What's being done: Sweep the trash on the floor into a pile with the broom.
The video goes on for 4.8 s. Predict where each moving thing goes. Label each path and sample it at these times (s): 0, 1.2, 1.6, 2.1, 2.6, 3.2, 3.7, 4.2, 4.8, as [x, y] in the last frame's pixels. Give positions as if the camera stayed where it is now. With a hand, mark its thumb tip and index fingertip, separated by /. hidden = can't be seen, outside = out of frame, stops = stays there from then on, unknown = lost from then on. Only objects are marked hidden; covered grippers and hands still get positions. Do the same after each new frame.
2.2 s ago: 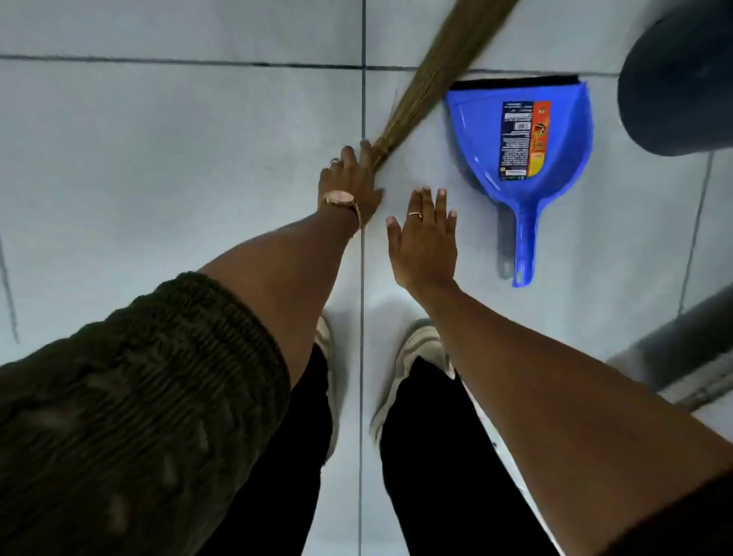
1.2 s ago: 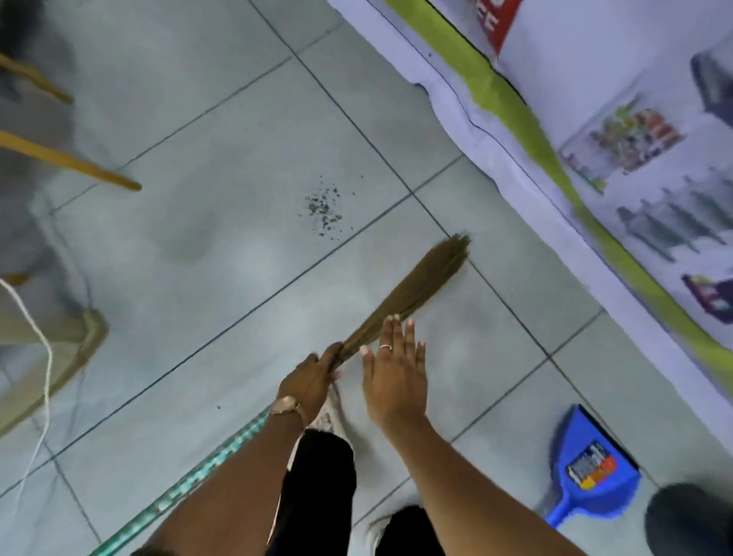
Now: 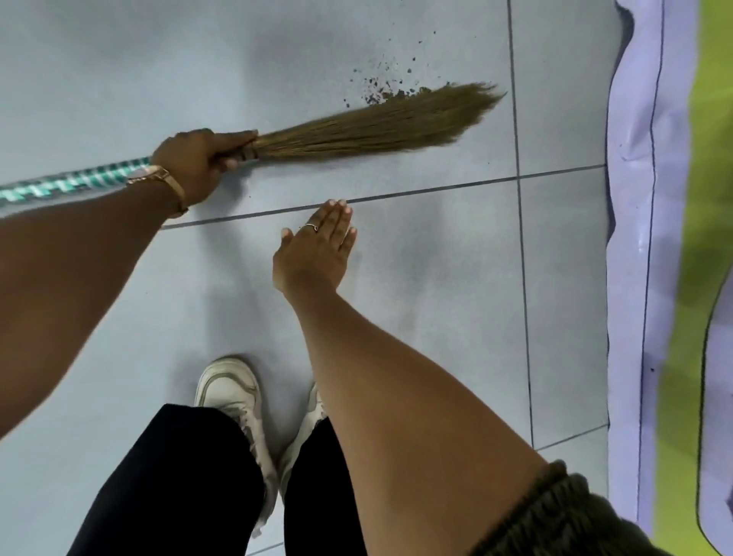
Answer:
grass broom with green checked handle: [261, 147] [324, 106] [252, 26] [310, 83] [232, 151] [278, 269] [400, 188] [471, 68] outside
small pile of brown trash crumbs: [392, 92] [391, 94] [391, 94] [391, 94] [391, 94] [391, 94] [421, 100] [428, 87] [428, 87]
left hand: [230, 159]/[249, 133] [303, 131]/[310, 78] [238, 49]/[239, 11] [287, 102]/[303, 66] [194, 214]/[213, 133] [276, 319]/[262, 271] [406, 233]/[380, 203] [429, 150]/[446, 55] outside
right hand: [293, 229]/[337, 202] [392, 224]/[439, 198] [399, 199]/[440, 175] [387, 195]/[420, 168] [361, 249]/[411, 209] [429, 293]/[494, 252] [485, 310]/[543, 275] [609, 376]/[668, 337] outside

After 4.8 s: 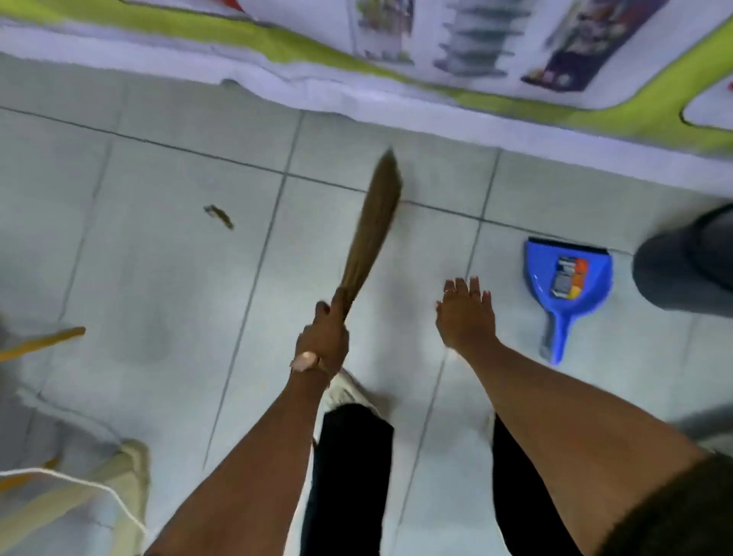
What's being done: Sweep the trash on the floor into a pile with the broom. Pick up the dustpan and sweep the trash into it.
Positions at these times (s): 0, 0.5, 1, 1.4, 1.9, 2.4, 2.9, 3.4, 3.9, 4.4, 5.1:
grass broom with green checked handle: [348, 292] [537, 291] [500, 293] [380, 233] [113, 241] [136, 278] [154, 277] [171, 293] [199, 293] [176, 268] [190, 262]
blue plastic dustpan: [567, 284] [567, 284] [571, 274] [487, 259] [277, 248] [256, 244] [248, 221] [255, 222] [263, 223] [282, 202] [290, 194]
small pile of brown trash crumbs: [220, 216] [220, 216] [220, 216] [220, 216] [220, 216] [220, 216] [212, 213] [224, 220] [242, 223] [259, 199] [240, 190]
left hand: [339, 326]/[337, 287] [532, 309]/[523, 287] [488, 310]/[495, 282] [375, 255]/[369, 217] [111, 269]/[97, 237] [139, 292]/[128, 276] [147, 294]/[148, 274] [171, 316]/[163, 289] [198, 311]/[191, 289] [179, 280]/[169, 265] [193, 288]/[178, 257]
right hand: [443, 300]/[453, 278] [585, 346]/[605, 348] [565, 315]/[570, 314] [520, 307]/[526, 294] [291, 272]/[303, 251] [263, 259]/[269, 236] [267, 232]/[268, 217] [269, 233]/[266, 211] [283, 237]/[280, 213] [302, 217]/[301, 191] [302, 222]/[308, 199]

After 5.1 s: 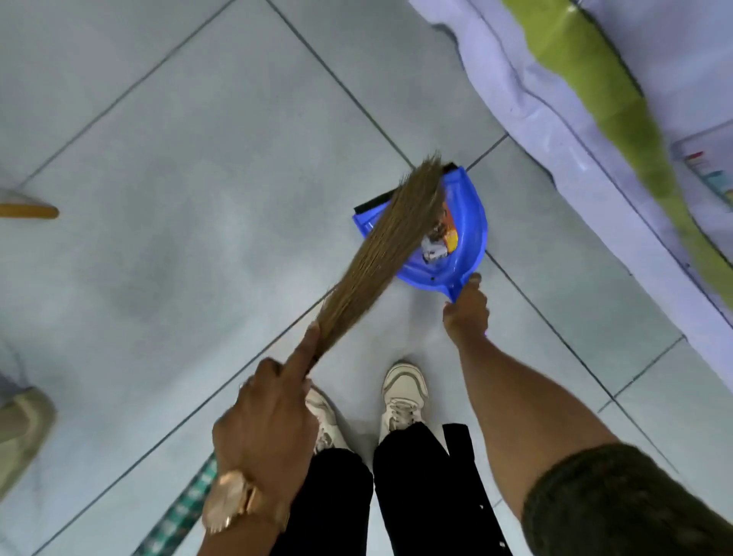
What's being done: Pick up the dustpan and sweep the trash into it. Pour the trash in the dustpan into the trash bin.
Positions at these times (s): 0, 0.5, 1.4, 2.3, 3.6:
grass broom with green checked handle: [324, 334] [367, 467] hidden outside [640, 524]
blue plastic dustpan: [435, 238] [623, 438] hidden outside outside
small pile of brown trash crumbs: [466, 274] [635, 400] hidden hidden hidden
left hand: [306, 378]/[312, 315] outside/[347, 387] unknown
right hand: [451, 305]/[472, 278] outside unknown

